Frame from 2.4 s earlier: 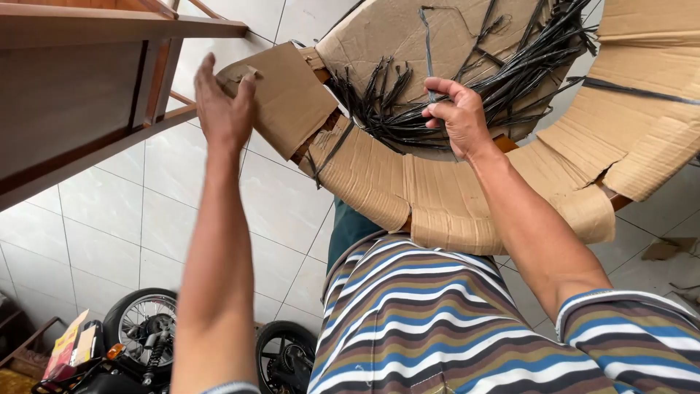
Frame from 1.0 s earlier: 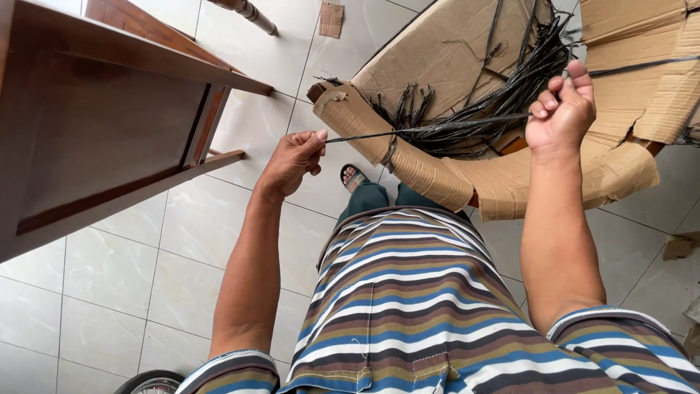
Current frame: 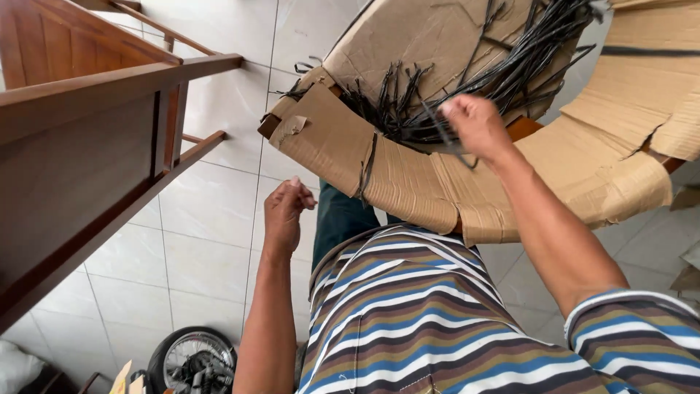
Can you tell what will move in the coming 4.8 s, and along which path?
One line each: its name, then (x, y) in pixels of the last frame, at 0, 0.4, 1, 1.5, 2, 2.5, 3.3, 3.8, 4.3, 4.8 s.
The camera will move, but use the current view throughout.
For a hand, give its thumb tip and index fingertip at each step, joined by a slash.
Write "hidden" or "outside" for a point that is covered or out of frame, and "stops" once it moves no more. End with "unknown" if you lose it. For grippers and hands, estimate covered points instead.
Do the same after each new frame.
black plastic tying string: (446, 134) (367, 117) (344, 127) (329, 131) (306, 160) (306, 162) (351, 146) (320, 168) (309, 158) (295, 160)
left hand: (297, 178)/(308, 191) (323, 152)/(319, 151) (346, 129)/(352, 134) (296, 153)/(309, 160) (273, 188)/(280, 198) (291, 181)/(293, 190) (317, 151)/(318, 162) (320, 168)/(323, 158) (306, 161)/(320, 153) (297, 158)/(312, 149)
right hand: (445, 107)/(443, 117) (359, 112)/(359, 115) (334, 132)/(337, 129) (347, 117)/(347, 113) (353, 93)/(349, 86) (320, 153)/(308, 142) (370, 166)/(363, 149) (295, 210)/(287, 205) (301, 131)/(294, 120) (311, 154)/(312, 152)

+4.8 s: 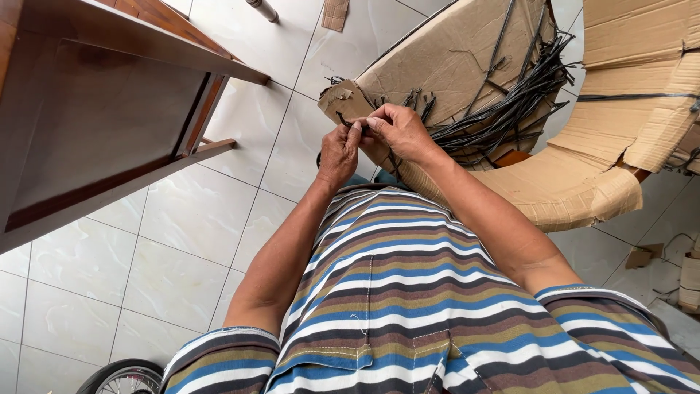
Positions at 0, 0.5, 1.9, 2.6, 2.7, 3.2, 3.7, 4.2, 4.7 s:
black plastic tying string: (352, 125) (353, 125) (352, 133) (361, 143) (361, 145) (367, 139) (388, 133) (373, 132) (371, 129)
left hand: (355, 123)/(366, 119) (358, 124)/(364, 120) (343, 119)/(343, 117) (369, 152)/(362, 138) (371, 153)/(362, 139) (361, 147)/(355, 153) (369, 132)/(376, 137) (375, 137)/(378, 133) (372, 129)/(374, 127)
right hand: (369, 119)/(368, 120) (366, 112)/(370, 120) (355, 132)/(356, 131) (366, 139)/(362, 146) (366, 141)/(361, 148) (370, 130)/(374, 134) (413, 126)/(415, 133) (386, 103)/(381, 118) (377, 124)/(373, 128)

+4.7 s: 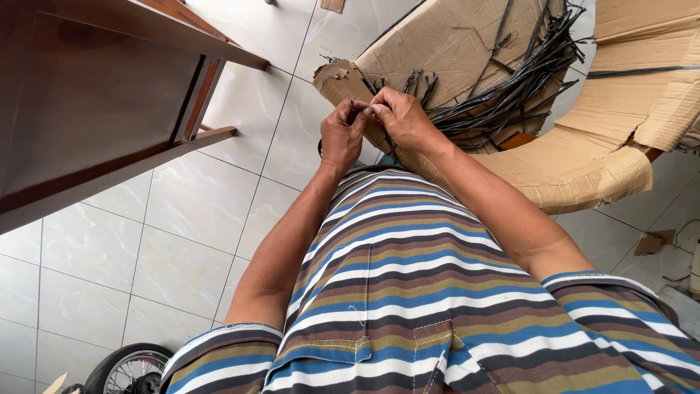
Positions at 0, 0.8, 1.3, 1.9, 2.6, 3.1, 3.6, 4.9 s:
left hand: (367, 108)/(369, 106) (364, 121)/(354, 94) (362, 121)/(352, 92) (360, 120)/(352, 90) (359, 119)/(354, 91) (359, 118)/(358, 115) (366, 121)/(362, 121) (329, 170)/(320, 167)
right hand: (373, 104)/(369, 107) (369, 106)/(368, 104) (366, 107)/(359, 106) (366, 111)/(361, 109) (369, 111)/(365, 114) (368, 115)/(367, 118) (369, 112)/(366, 114) (422, 139)/(419, 136)

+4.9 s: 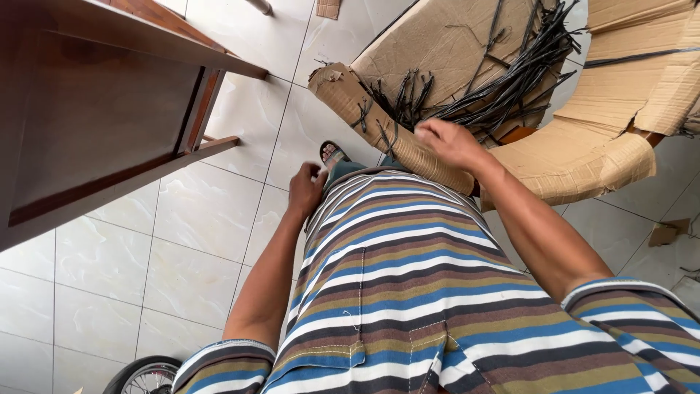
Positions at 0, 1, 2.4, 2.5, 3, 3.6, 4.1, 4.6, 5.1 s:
cardboard-wrapped wooden chair: (492, 91) (484, 108) (536, 102) (531, 100) (509, 87) (493, 91) stops
black plastic tying string: hidden hidden hidden hidden hidden hidden hidden (498, 88) (536, 68)
left hand: (328, 172)/(320, 169) (363, 187)/(365, 180) (460, 193)/(458, 168) (461, 196)/(459, 168) (465, 138)/(456, 128) (457, 132)/(450, 124) (458, 124)/(449, 118) (454, 136)/(448, 126) (479, 132)/(458, 128)
right hand: (418, 136)/(415, 132) (500, 170)/(503, 175) (514, 174)/(513, 178) (517, 173)/(518, 179) (516, 157)/(514, 161) (507, 100)/(497, 98) (490, 103)/(482, 99) (502, 87)/(501, 91) (564, 72)/(551, 81)

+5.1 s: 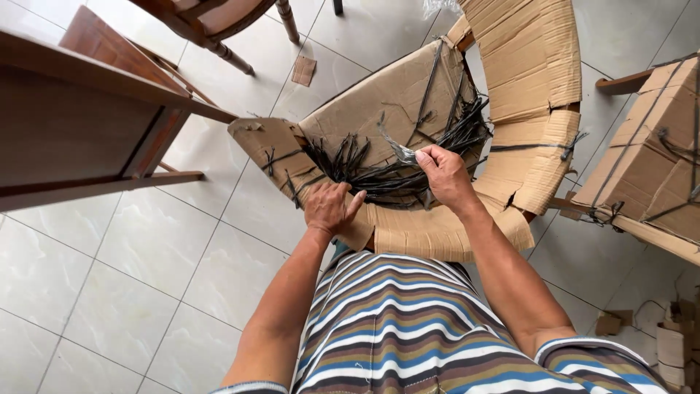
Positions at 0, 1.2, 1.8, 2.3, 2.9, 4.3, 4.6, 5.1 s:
black plastic tying string: (399, 148) (429, 198) (404, 201) (426, 196) (372, 265) (407, 218) (405, 242) (421, 262)
left hand: (361, 194)/(348, 189) (395, 169)/(412, 164) (357, 184)/(374, 176) (334, 243)/(339, 243) (370, 263)/(375, 264) (391, 280)/(392, 295) (389, 304)/(390, 311) (419, 277)/(422, 273)
right hand: (419, 154)/(413, 160) (451, 197)/(466, 169) (434, 202)/(429, 205) (427, 155)/(428, 161) (389, 208)/(386, 210) (424, 214)/(429, 222) (425, 246)/(427, 253) (426, 278)/(433, 278)

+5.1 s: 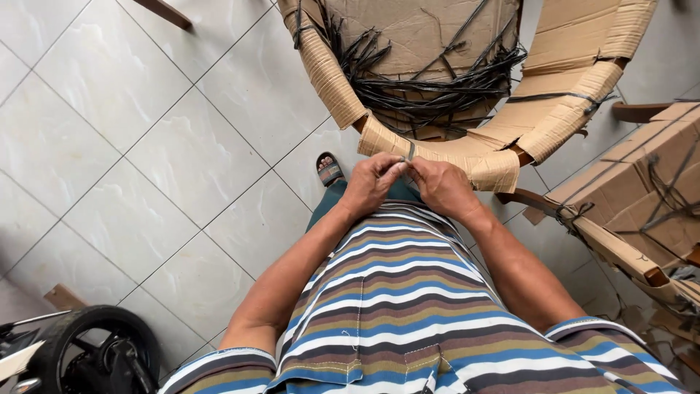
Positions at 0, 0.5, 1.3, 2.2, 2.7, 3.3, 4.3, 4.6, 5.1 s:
black plastic tying string: (411, 151) (419, 148) (399, 159) (396, 148) (404, 144) (398, 163) (403, 156) (405, 156) (412, 152)
left hand: (405, 164)/(408, 163) (416, 162)/(418, 157) (403, 154)/(404, 154) (393, 148)/(396, 163) (381, 139)/(391, 153) (404, 168)/(394, 175) (382, 166)/(391, 183) (378, 165)/(385, 183) (398, 152)/(406, 165)
right hand: (409, 172)/(415, 176) (424, 155)/(434, 170) (413, 154)/(404, 141) (398, 154)/(402, 147) (399, 162)/(402, 161) (402, 161)/(401, 161) (402, 195)/(404, 197) (424, 150)/(424, 144) (433, 144)/(437, 145)

